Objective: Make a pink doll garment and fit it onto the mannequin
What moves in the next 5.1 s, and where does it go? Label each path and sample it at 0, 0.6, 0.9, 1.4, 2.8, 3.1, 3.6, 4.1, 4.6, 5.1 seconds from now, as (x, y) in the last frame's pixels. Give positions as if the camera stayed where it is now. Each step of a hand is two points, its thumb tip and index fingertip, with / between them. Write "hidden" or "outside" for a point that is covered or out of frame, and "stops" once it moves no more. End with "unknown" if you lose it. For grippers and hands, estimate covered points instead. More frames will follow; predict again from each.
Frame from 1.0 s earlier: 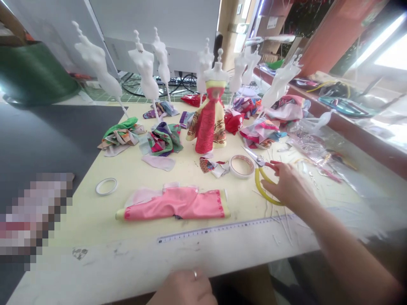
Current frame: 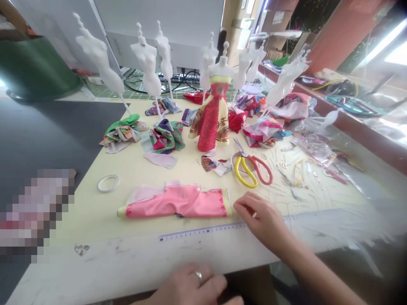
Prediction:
right hand: (239, 203)/(238, 211) (232, 207)/(231, 202) (234, 212)/(228, 212) (232, 212)/(227, 213) (232, 219)/(224, 213) (231, 221)/(223, 215) (233, 217)/(225, 212) (236, 218)/(228, 215) (231, 222)/(225, 219) (223, 221)/(217, 212)

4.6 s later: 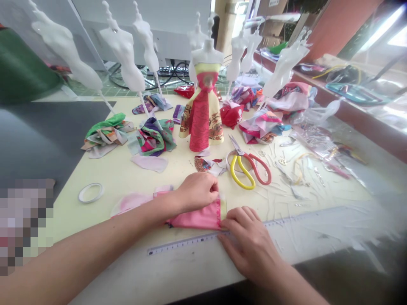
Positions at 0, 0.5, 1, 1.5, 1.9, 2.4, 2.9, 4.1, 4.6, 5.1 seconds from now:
left hand: (214, 192)/(216, 196) (214, 192)/(216, 197) (213, 192)/(216, 196) (215, 193)/(217, 197) (217, 196)/(222, 201) (220, 199)/(222, 202) (221, 199)/(223, 202) (220, 200)/(222, 203) (219, 199)/(222, 204) (215, 201)/(220, 200)
right hand: (226, 230)/(219, 228) (218, 230)/(210, 220) (220, 234)/(211, 223) (227, 231)/(220, 219) (227, 230)/(221, 219) (228, 230)/(221, 219) (228, 228)/(221, 218) (229, 228)/(222, 218) (235, 214)/(225, 203) (234, 211)/(226, 205)

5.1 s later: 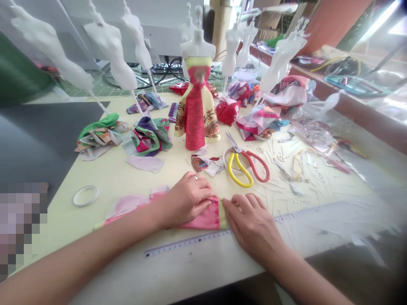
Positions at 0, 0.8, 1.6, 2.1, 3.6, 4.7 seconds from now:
left hand: (212, 200)/(217, 199) (198, 198)/(198, 201) (196, 198)/(200, 201) (197, 197)/(194, 200) (192, 199)/(201, 201) (198, 201)/(214, 196)

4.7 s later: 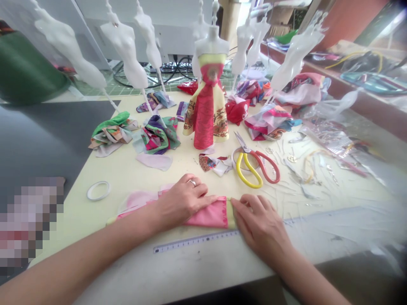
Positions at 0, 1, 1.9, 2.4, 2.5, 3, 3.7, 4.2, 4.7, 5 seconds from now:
pink fabric garment with yellow trim: (176, 209) (176, 211) (178, 211) (176, 214) (176, 215) (176, 224) (182, 230) (180, 231) (181, 228) (179, 228)
left hand: (207, 200)/(222, 195) (203, 202)/(214, 198) (167, 214)/(177, 200) (124, 228)/(129, 212) (120, 233)/(125, 217) (115, 246)/(115, 249) (123, 247)/(127, 248) (122, 245)/(125, 247) (120, 242)/(121, 223) (118, 244)/(118, 221)
right hand: (240, 212)/(232, 202) (229, 211)/(221, 203) (213, 217)/(209, 203) (223, 222)/(216, 223) (226, 222)/(219, 222) (213, 233)/(205, 235) (185, 213)/(186, 219) (181, 213)/(182, 218) (181, 208)/(181, 212) (181, 207)/(178, 207)

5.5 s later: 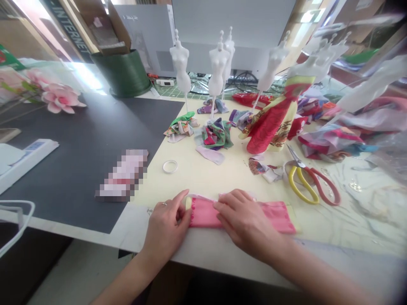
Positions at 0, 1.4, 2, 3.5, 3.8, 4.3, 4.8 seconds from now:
left hand: (189, 207)/(189, 192) (188, 215)/(194, 206) (192, 208)/(196, 199) (191, 205)/(193, 204) (193, 205)/(194, 207) (191, 207)/(194, 213) (194, 205)/(196, 210)
right hand: (223, 213)/(217, 214) (219, 214)/(210, 210) (219, 214)/(210, 210) (201, 204)/(196, 208) (203, 205)/(199, 207) (202, 207)/(202, 213) (203, 205)/(204, 213)

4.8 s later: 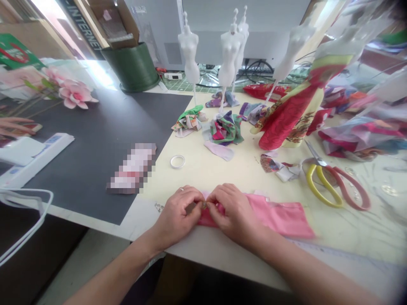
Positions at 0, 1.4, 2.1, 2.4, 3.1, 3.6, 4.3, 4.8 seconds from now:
scissors with red and yellow handles: (329, 173) (329, 173) (329, 173) (345, 175) (273, 226) (265, 223) (265, 224) (274, 219)
pink fabric garment with yellow trim: (253, 215) (257, 218) (259, 219) (259, 221) (249, 225) (245, 223) (244, 223) (243, 220)
left hand: (202, 202)/(204, 207) (212, 198)/(213, 197) (220, 205)/(220, 209) (220, 209)/(224, 211) (223, 212)/(227, 216) (221, 211)/(223, 217) stops
right hand: (211, 203)/(212, 210) (215, 196)/(214, 198) (325, 186)/(337, 177) (343, 193)/(364, 186) (269, 243)/(279, 215) (266, 233)/(274, 217) (263, 236)/(272, 215) (273, 226)/(281, 212)

